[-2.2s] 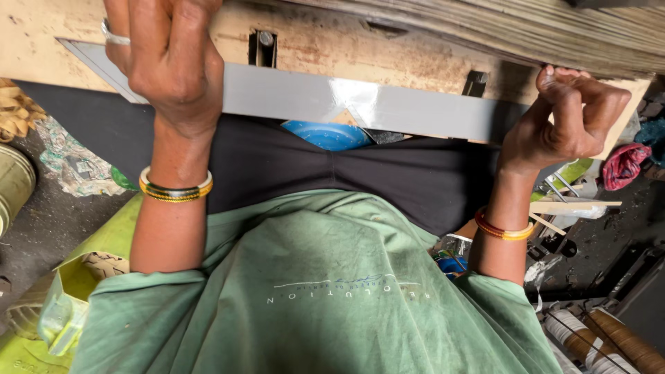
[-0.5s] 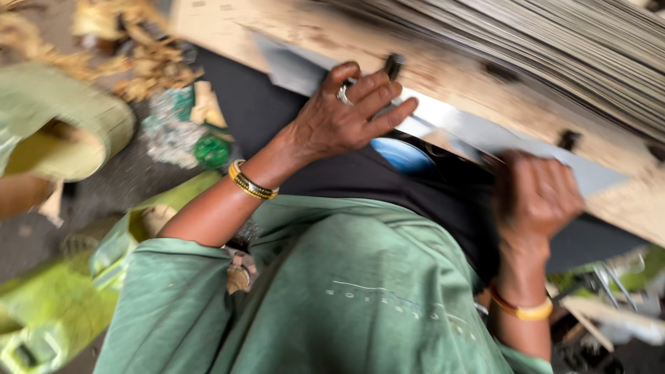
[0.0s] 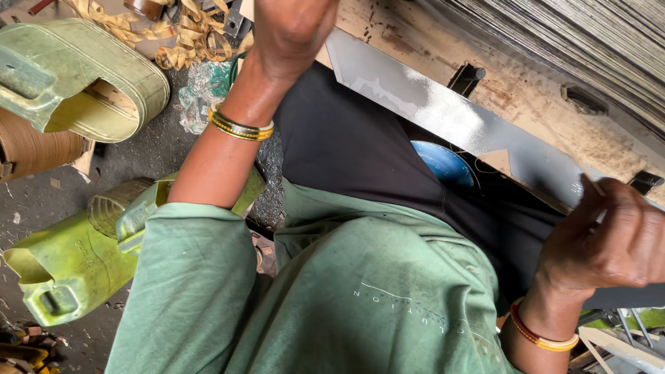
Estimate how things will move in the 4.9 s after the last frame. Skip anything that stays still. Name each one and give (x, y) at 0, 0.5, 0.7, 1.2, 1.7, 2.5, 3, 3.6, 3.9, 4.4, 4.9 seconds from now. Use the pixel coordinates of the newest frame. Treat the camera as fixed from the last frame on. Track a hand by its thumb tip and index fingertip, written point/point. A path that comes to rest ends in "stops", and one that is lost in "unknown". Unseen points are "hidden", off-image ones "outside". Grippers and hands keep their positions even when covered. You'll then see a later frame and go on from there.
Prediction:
grey notched metal strip: (457, 78) (527, 86) (599, 97) (509, 104) (519, 72) (531, 66) (562, 71) (580, 74) hidden hidden hidden
right hand: (573, 184)/(587, 186) (583, 191)/(604, 193) (606, 214)/(637, 212) (579, 204)/(602, 205) (581, 190)/(609, 190) (603, 154)/(629, 148) outside outside outside (662, 142)/outside (660, 136)/outside

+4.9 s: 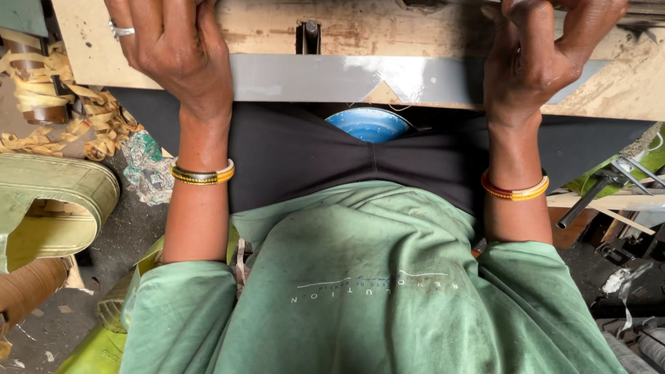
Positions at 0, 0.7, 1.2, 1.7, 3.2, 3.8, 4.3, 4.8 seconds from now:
grey notched metal strip: (384, 75) (384, 75) (384, 75) (384, 75) (384, 75) (384, 75) (384, 75) (394, 95)
knife with dark wrapped handle: hidden hidden (552, 99) (465, 124) hidden hidden hidden hidden
left hand: outside outside (361, 27)/(407, 8) (386, 8)/outside unknown
right hand: (507, 1)/(517, 11) (621, 11)/outside (558, 133)/(607, 128) (460, 171)/(493, 175) unknown

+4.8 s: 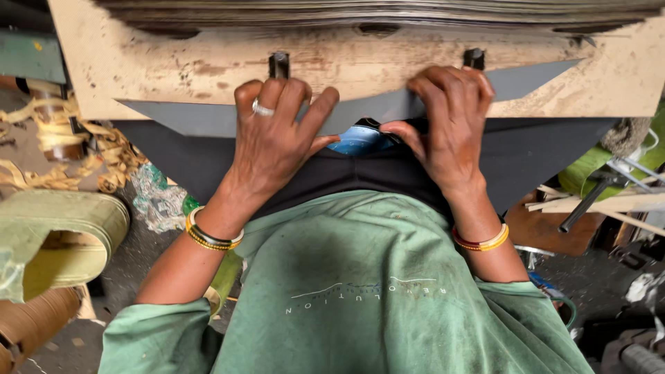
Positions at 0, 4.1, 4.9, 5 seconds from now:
left hand: (332, 136)/(333, 92) (206, 52)/(222, 34) (403, 80)/(428, 66) (448, 66)/(477, 49)
right hand: (383, 123)/(416, 82) (589, 25)/(581, 42) (595, 147)/(603, 142) (597, 140)/(605, 137)

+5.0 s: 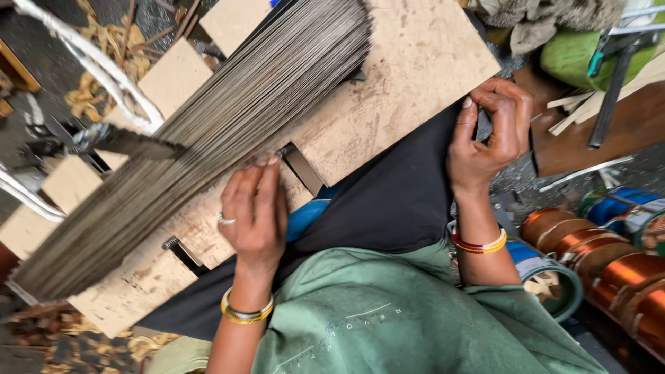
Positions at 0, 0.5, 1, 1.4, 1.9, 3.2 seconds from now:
knife with dark wrapped handle: (128, 142) (128, 142) (128, 142) (128, 142) (154, 134) (397, 161)
left hand: (272, 175)/(270, 163) (292, 127)/(296, 117) (294, 112)/(294, 120) (226, 209)/(207, 189) (182, 234)/(159, 225) (188, 324)/(182, 289)
right hand: (480, 104)/(482, 99) (398, 108)/(398, 91) (397, 86)/(396, 74) (373, 116)/(356, 104) (179, 120)/(165, 116) (407, 137)/(401, 149)

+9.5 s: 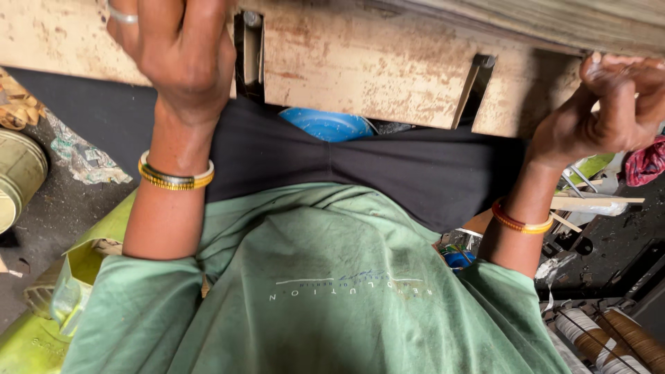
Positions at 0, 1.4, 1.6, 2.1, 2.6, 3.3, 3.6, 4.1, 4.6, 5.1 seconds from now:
grey notched metal strips: hidden hidden (518, 72) (511, 79) (512, 78) (561, 57) (621, 114) outside (364, 125) (355, 85)
left hand: outside (202, 43)/(196, 37) (281, 80)/(282, 66) (306, 79)/(296, 52) (306, 83)/(298, 54) (364, 98)/(376, 97) (493, 168)/(513, 148) (593, 181)/(632, 116) (310, 143)/(331, 95) (333, 120)/(349, 55)
right hand: (593, 51)/(586, 75) (537, 156)/(544, 147) (496, 112)/(517, 108) (495, 99)/(522, 97) (493, 101)/(510, 98) (526, 92)/(554, 89) (543, 167)/(582, 166) (498, 202)/(566, 204) (433, 149)/(443, 109) (388, 121)/(424, 66)

